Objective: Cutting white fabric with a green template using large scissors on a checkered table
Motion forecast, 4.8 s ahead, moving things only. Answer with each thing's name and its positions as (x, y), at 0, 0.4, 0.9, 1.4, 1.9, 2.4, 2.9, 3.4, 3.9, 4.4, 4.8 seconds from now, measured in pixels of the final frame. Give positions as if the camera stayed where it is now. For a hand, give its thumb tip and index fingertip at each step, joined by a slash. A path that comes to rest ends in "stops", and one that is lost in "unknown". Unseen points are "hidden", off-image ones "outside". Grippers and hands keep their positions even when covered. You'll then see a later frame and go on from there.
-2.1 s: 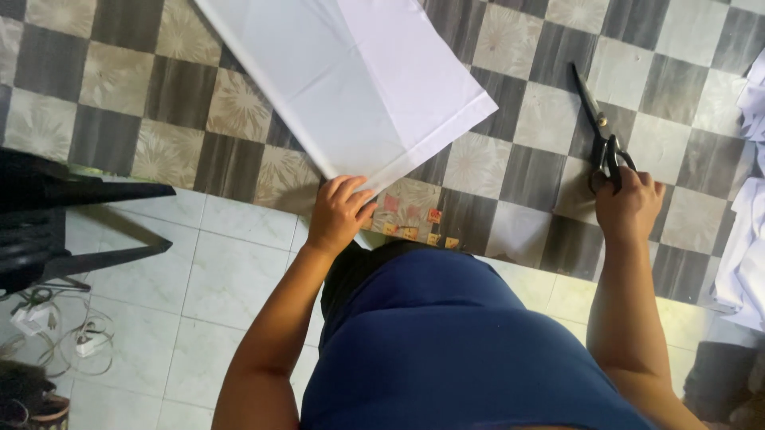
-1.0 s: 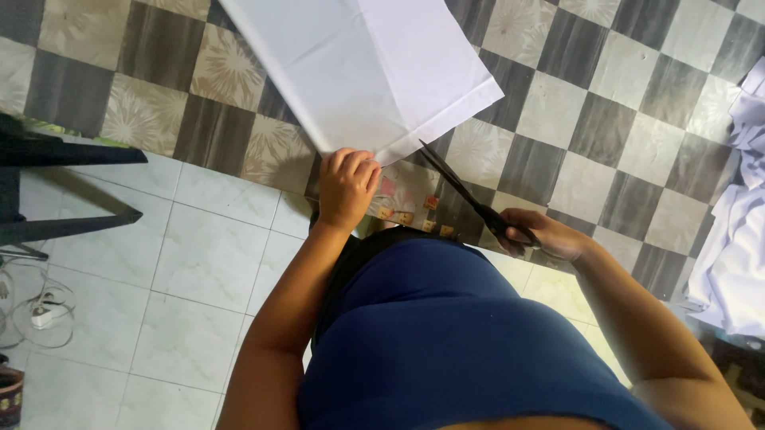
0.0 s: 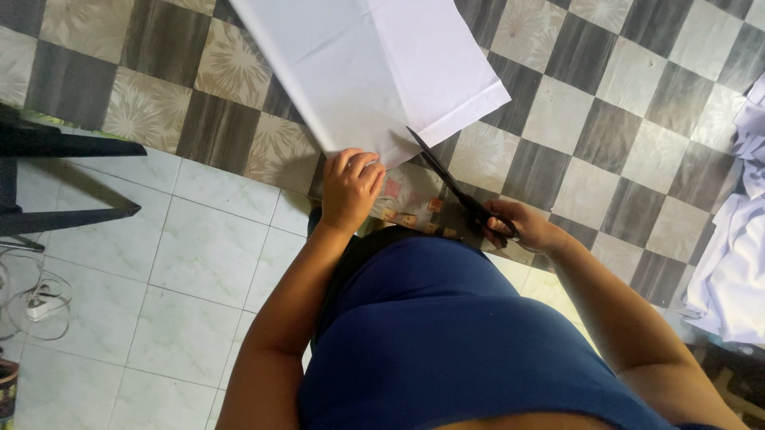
large black scissors: (461, 196) (454, 199) (442, 195) (435, 193) (431, 194) (432, 190) (425, 170) (424, 168) (419, 149) (419, 140) (414, 125)
left hand: (382, 170)/(380, 170) (381, 170)/(379, 170) (380, 169)/(378, 168) (365, 162)/(360, 141) (323, 158)/(298, 111) unknown
right hand: (484, 221)/(478, 226) (473, 229)/(469, 234) (456, 223)/(452, 227) (442, 225)/(441, 227) (435, 228)/(437, 231) (436, 219)/(438, 226) (427, 199)/(430, 205) (427, 195)/(430, 203) (420, 179)/(424, 184) (420, 166)/(424, 172) (414, 148)/(419, 155)

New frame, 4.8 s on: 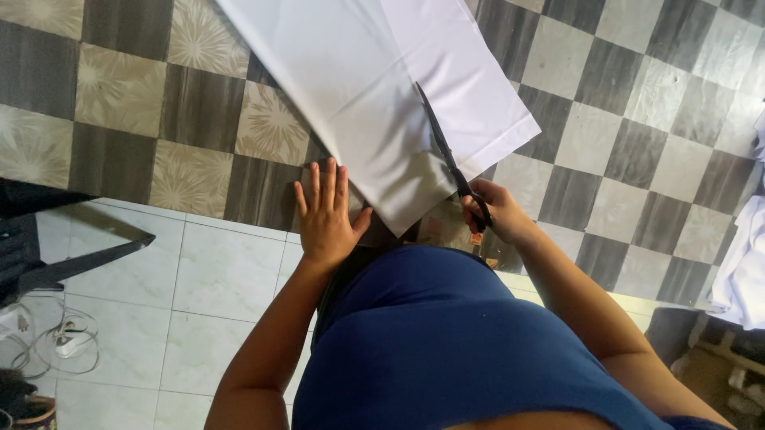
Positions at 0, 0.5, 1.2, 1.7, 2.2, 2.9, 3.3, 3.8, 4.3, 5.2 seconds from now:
large black scissors: (457, 171) (452, 157) (442, 139) (434, 121) (427, 101) (421, 92) (412, 65) (409, 65) (400, 38) (395, 23)
right hand: (460, 196)/(461, 198) (459, 183)/(459, 188) (448, 164)/(449, 173) (436, 143)/(440, 154) (431, 124)/(435, 139) (423, 116)/(429, 129) (413, 84)/(419, 104) (408, 86)/(417, 103) (403, 54)/(409, 79) (396, 37)/(402, 62)

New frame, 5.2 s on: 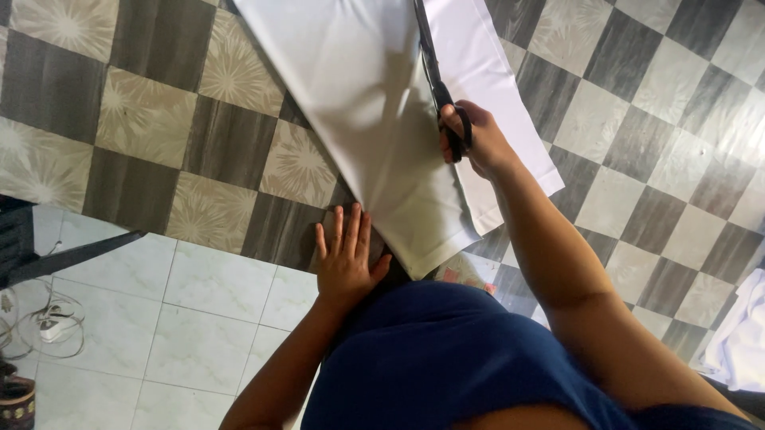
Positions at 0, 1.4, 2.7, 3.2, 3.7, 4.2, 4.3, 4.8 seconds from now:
large black scissors: (439, 86) (429, 45) (621, 172) (645, 263) (598, 325) (569, 297) (565, 292) (556, 269)
white fabric strip: (486, 96) (486, 96) (486, 96) (492, 97) (578, 164) (585, 164) (585, 164) (584, 155)
left hand: (391, 255)/(369, 214) (387, 252)/(365, 212) (416, 250)/(416, 218) (540, 244)/(557, 206) (590, 259)/(621, 248) (526, 197)/(549, 179) (515, 184)/(538, 163) (497, 159)/(517, 133)
right hand: (440, 103)/(440, 122) (429, 60)/(439, 84) (592, 205)/(616, 204) (606, 292)/(629, 295) (592, 352)/(591, 347) (568, 321)/(550, 321) (562, 312)/(545, 312) (541, 286)/(532, 291)

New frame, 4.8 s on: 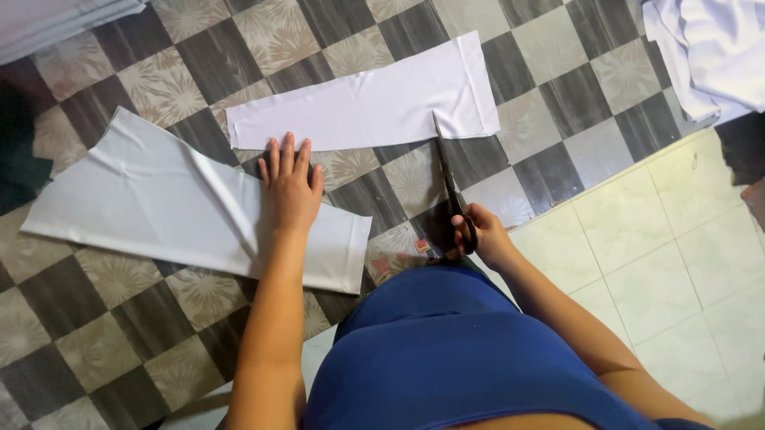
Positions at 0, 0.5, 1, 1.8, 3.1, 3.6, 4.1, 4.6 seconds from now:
large black scissors: (453, 191) (446, 168) (442, 159) (440, 121) (409, 199) (428, 205) (420, 210) (404, 187)
white fabric strip: (368, 105) (363, 105) (359, 105) (352, 105) (333, 113) stops
right hand: (451, 216)/(456, 223) (447, 185)/(449, 198) (439, 178)/(446, 189) (437, 143)/(445, 155) (415, 224)/(418, 232) (439, 225)/(437, 236) (433, 232)/(433, 240) (409, 210)/(410, 219)

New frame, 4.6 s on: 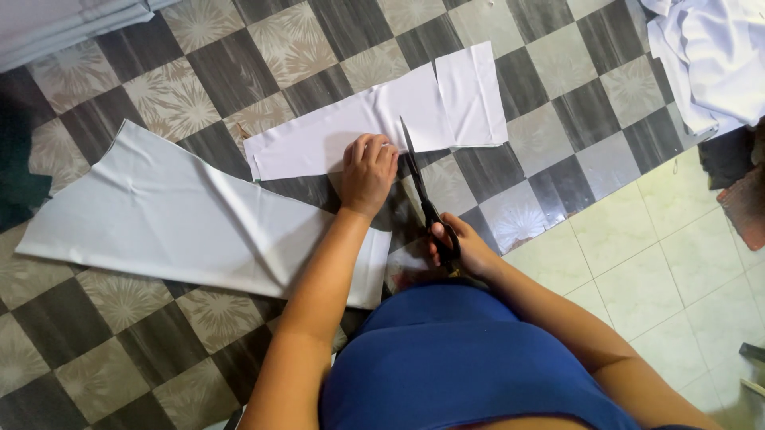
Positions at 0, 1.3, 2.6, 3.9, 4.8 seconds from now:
large black scissors: (426, 201) (412, 165) (431, 187) (415, 230) (383, 202)
white fabric strip: (354, 128) (339, 128) (330, 131) stops
left hand: (396, 152)/(391, 151) (289, 195)/(280, 176) (294, 197)/(287, 183) (337, 166)/(336, 160) (298, 180)/(290, 167)
right hand: (433, 224)/(431, 232) (416, 183)/(418, 196) (434, 220)/(442, 218) (429, 251)/(433, 256) (390, 229)/(395, 227)

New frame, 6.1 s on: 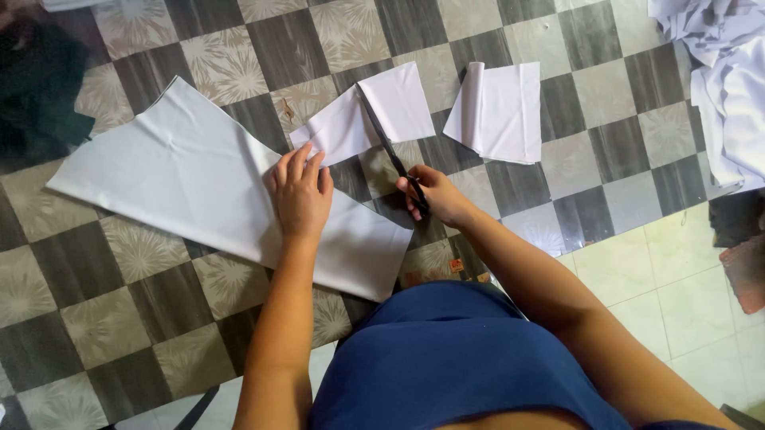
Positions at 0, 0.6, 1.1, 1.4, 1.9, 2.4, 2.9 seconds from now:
large black scissors: (396, 160) (478, 187) (573, 194) (607, 183) (649, 165) (644, 147) (651, 146)
white fabric strip: (361, 117) (368, 111) (416, 96) (415, 83) (476, 97) (495, 98) (520, 100)
small curled white fabric piece: (469, 107) (469, 107) (469, 107) (469, 107) (487, 103) (504, 104) (529, 100)
left hand: (323, 168)/(321, 155) (349, 156)/(342, 140) (415, 113)/(413, 101) (422, 109)/(421, 108) (470, 117)/(447, 103) (491, 102)/(471, 86) (507, 118)/(489, 115)
right hand: (397, 180)/(403, 183) (467, 213)/(481, 206) (561, 233)/(569, 227) (602, 229)/(607, 222) (647, 212)/(650, 206) (645, 195)/(650, 187) (647, 191)/(655, 185)

